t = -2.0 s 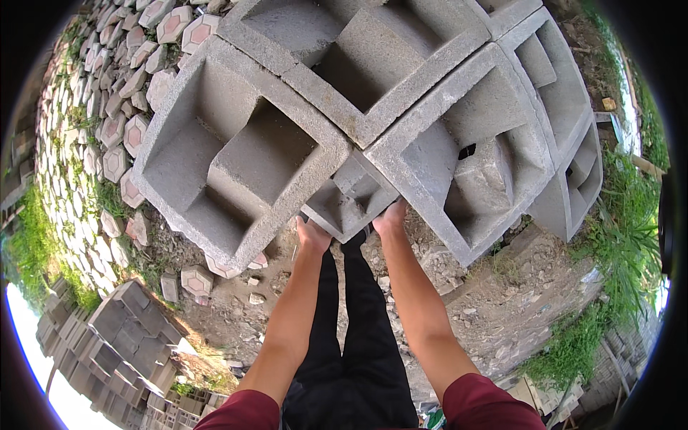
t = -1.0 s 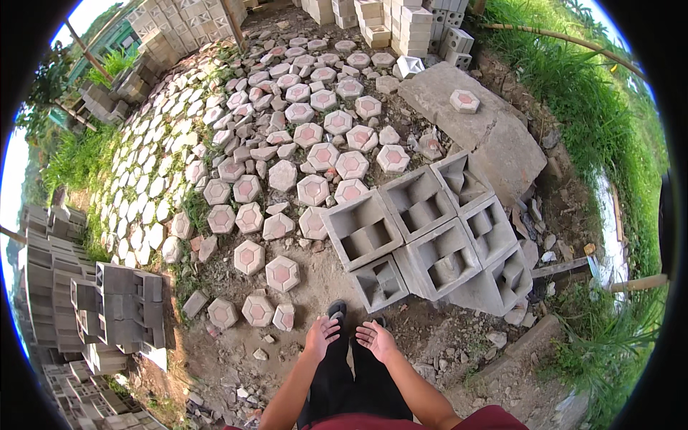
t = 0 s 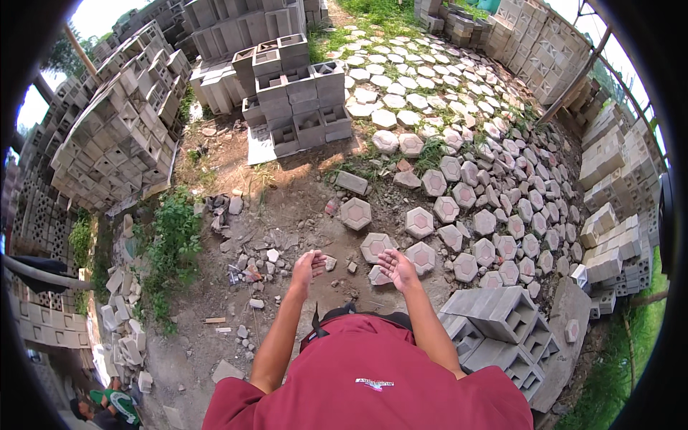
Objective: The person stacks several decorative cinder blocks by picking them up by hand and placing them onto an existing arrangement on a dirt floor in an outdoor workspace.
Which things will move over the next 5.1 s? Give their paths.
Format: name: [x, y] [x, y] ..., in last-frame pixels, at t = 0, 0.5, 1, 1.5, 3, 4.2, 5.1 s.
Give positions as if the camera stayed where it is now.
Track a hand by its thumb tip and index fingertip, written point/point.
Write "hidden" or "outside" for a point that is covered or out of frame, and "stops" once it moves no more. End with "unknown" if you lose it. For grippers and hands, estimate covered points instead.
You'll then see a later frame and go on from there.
gray square decorative cinder block: [284, 140] [284, 140] [284, 140] [284, 140] [282, 145] [261, 117] [291, 132]
left hand: [311, 252]/[320, 254] [266, 230]/[278, 229] [236, 151]/[245, 152] [241, 140]/[250, 143] [278, 153]/[273, 148] [249, 150]/[262, 155] [299, 105]/[305, 119]
right hand: [395, 250]/[386, 252] [316, 206]/[312, 214] [286, 141]/[285, 147] [273, 134]/[272, 140] [290, 152]/[289, 150] [274, 104]/[272, 118] [302, 155]/[307, 149]

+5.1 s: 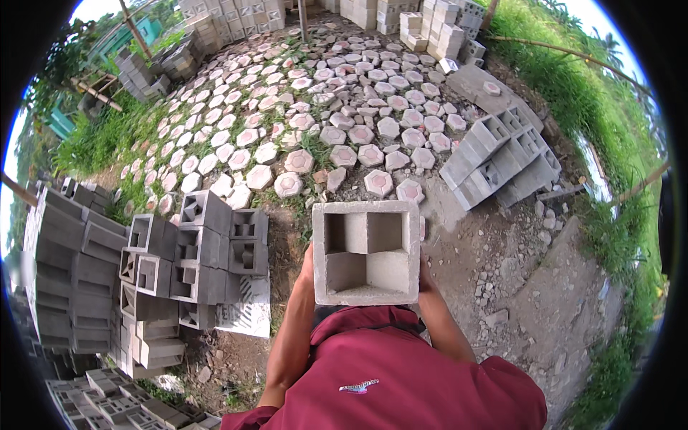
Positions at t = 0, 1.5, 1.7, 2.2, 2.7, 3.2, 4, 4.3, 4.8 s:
gray square decorative cinder block: [365, 253] [550, 187] [553, 180] [554, 170] [534, 187] [512, 188] [498, 177] stops
left hand: [317, 236]/[334, 236] [525, 168]/[528, 181] [530, 162]/[532, 175] [535, 154]/[532, 166] [505, 161]/[500, 170] [503, 186]/[496, 189] [475, 177]/[474, 178] [470, 177]/[470, 178] [471, 173]/[472, 174]
right hand: [417, 241]/[394, 239] [551, 214]/[540, 215] [551, 202]/[542, 207] [550, 192]/[546, 194] [538, 208]/[537, 209] [515, 209]/[514, 212] [504, 194]/[505, 196] [503, 189]/[504, 191] [500, 187]/[501, 190]

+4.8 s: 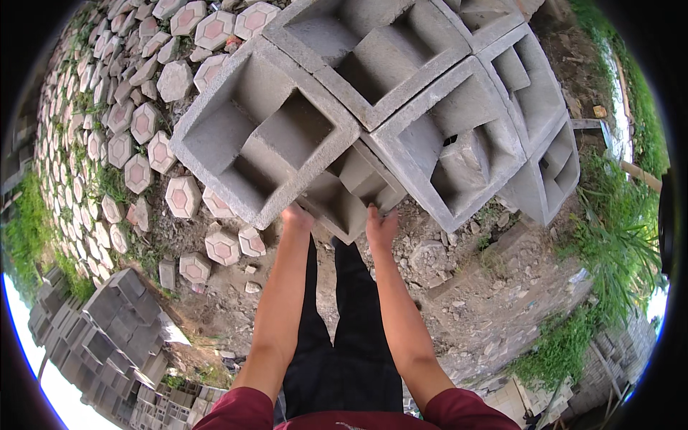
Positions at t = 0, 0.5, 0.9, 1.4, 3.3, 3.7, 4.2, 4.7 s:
gray square decorative cinder block: [349, 189] [343, 193] [350, 190] [344, 189] outside hidden hidden hidden
left hand: [286, 186]/[299, 176] [273, 189]/[291, 179] [292, 186]/[313, 176] [293, 184]/[312, 176] [260, 423]/[259, 415] [252, 422]/[249, 414] [191, 420]/[188, 413] [181, 416]/[177, 410]
right hand: [371, 205]/[381, 201] [395, 207]/[378, 206] [402, 189]/[388, 178] [385, 192]/[370, 181] [217, 416]/[225, 415] [213, 413]/[222, 411] [150, 397]/[157, 398] [153, 389]/[160, 390]

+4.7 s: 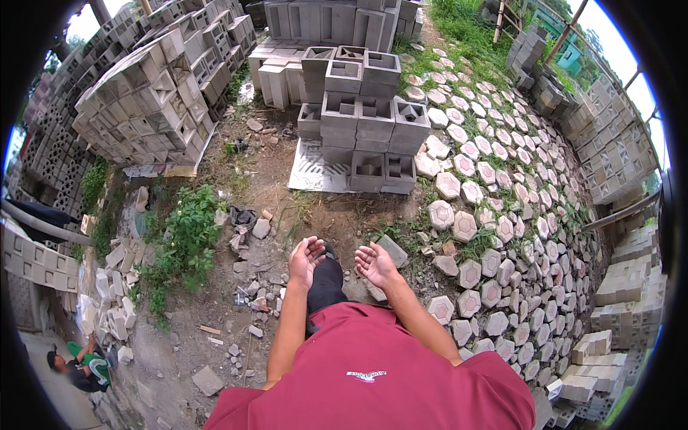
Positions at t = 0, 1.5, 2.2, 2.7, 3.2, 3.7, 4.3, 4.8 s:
gray square decorative cinder block: [382, 70] [382, 70] [387, 71] [384, 78] [379, 68] [371, 98] [324, 175] [312, 226]
left hand: [306, 239]/[316, 238] [339, 84]/[345, 91] [374, 71]/[362, 73] [372, 81]/[363, 73] [361, 63]/[359, 62] [363, 81]/[370, 97] [360, 139]/[354, 162] [361, 220]/[344, 236]
right hand: [375, 242]/[364, 246] [416, 116]/[408, 117] [403, 76]/[412, 79] [400, 82]/[409, 80] [394, 73]/[403, 76] [374, 96]/[392, 109] [311, 220]/[324, 213] [262, 242]/[278, 241]

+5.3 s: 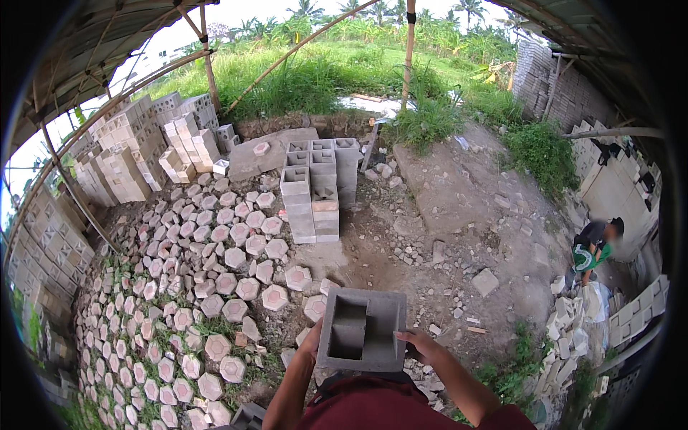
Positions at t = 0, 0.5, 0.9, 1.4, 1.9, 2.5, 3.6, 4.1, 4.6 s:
gray square decorative cinder block: [363, 330] [384, 287] [410, 247] [405, 206] [381, 171] [350, 166] [328, 192] stops
left hand: [328, 314]/[346, 316] [351, 272]/[364, 281] [377, 237]/[387, 245] [378, 200]/[388, 209] [361, 167]/[369, 177] [327, 172]/[331, 181] [312, 212]/[317, 213] stops
right hand: [397, 334]/[392, 336] [406, 307]/[403, 304] [426, 261]/[424, 263] [420, 218]/[418, 220] [398, 185]/[396, 187] [364, 173]/[361, 175] [339, 192]/[340, 195] stops

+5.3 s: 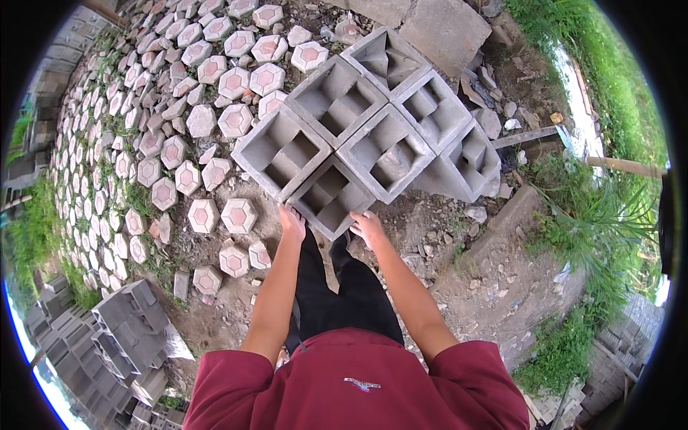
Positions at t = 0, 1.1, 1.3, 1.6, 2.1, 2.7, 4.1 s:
gray square decorative cinder block: [331, 197] [321, 220] [321, 220] [321, 220] hidden hidden hidden
left hand: [280, 202]/[290, 200] [247, 327]/[256, 317] [237, 367]/[241, 358] [248, 397]/[247, 388] [215, 395]/[213, 388] [188, 400]/[186, 394] [150, 389]/[152, 384]
right hand: [353, 213]/[357, 211] [294, 283]/[293, 278] [263, 327]/[263, 323] [237, 363]/[239, 361] [194, 380]/[195, 377] [173, 379]/[176, 377] [136, 372]/[138, 368]

